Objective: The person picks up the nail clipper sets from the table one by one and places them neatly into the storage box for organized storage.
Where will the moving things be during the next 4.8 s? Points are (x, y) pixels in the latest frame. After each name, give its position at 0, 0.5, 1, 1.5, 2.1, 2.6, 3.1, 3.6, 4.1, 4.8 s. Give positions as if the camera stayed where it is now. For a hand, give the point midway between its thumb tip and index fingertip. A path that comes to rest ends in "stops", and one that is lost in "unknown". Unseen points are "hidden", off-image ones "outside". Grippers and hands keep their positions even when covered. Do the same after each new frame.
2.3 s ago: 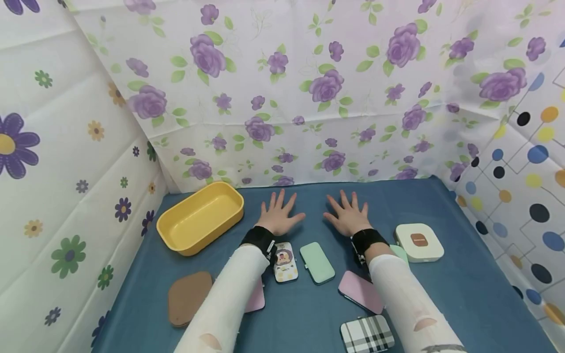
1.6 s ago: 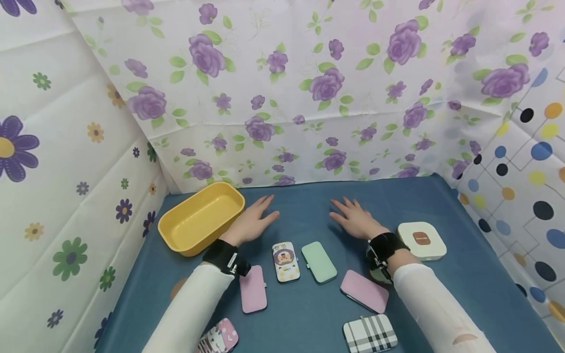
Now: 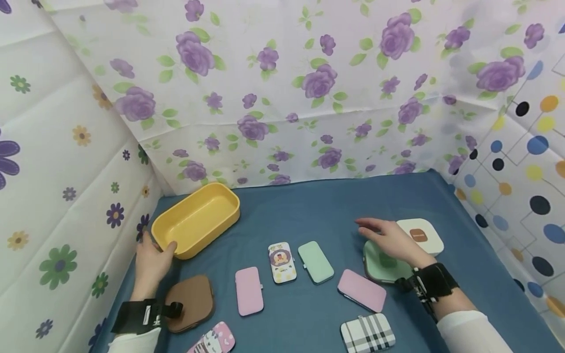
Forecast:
yellow plastic storage box: (196, 220) (196, 220) (207, 217) (232, 213) (256, 214) (279, 212) (298, 208) (312, 208) stops
left hand: (161, 235) (171, 247) (179, 245) (201, 238) (217, 226) (239, 220) (258, 215) (272, 213) stops
right hand: (353, 224) (356, 227) (357, 227) (355, 230) (353, 228) (355, 227) (371, 225) (400, 214) (414, 226) (418, 230)

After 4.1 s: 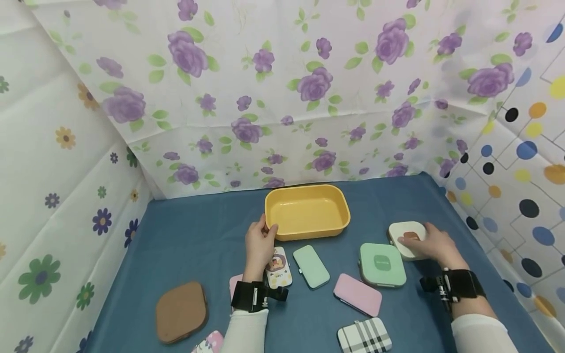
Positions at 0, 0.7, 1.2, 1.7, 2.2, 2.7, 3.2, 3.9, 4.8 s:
white square nail clipper case with brown label: (411, 239) (411, 239) (420, 237) (417, 229) (400, 207) (347, 204) (318, 205) (300, 207) (285, 213)
right hand: (408, 228) (411, 232) (420, 231) (420, 221) (398, 202) (352, 196) (324, 196) (307, 195) (290, 199)

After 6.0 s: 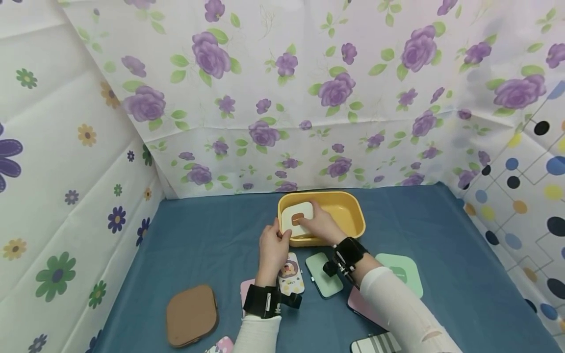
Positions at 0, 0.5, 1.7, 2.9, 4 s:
right hand: (301, 207) (303, 211) (303, 213) (330, 207) (397, 239)

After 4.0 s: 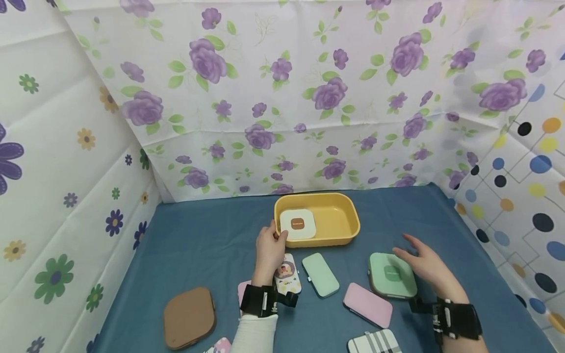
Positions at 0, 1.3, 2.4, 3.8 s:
right hand: (391, 238) (379, 254) (379, 261) (384, 254)

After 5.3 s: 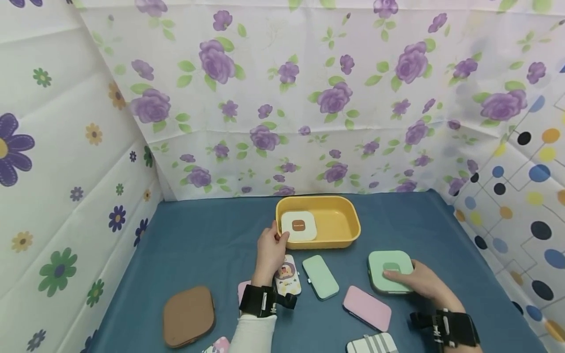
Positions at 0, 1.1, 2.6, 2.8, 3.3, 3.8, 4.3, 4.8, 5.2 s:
mint green square nail clipper case: (391, 271) (395, 267) (397, 248) (398, 246) (392, 239) (380, 232) (365, 227) (351, 218) (346, 218)
right hand: (389, 263) (396, 259) (397, 244) (396, 243) (391, 235) (381, 227) (367, 220) (357, 208) (353, 206)

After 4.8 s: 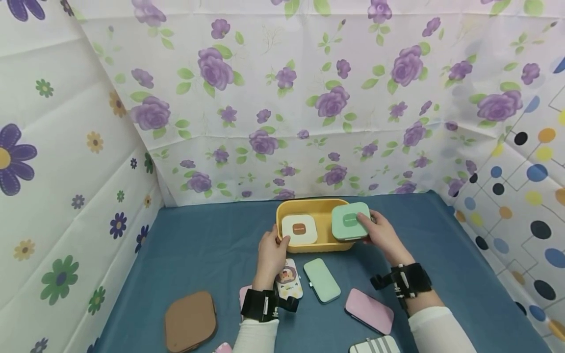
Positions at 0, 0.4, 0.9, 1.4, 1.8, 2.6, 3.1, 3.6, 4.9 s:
mint green square nail clipper case: (350, 221) (345, 220) (339, 223) (335, 223) (332, 225) stops
right hand: (356, 210) (352, 208) (345, 209) (340, 208) (337, 211) (333, 217) (341, 214) (354, 222) (352, 233)

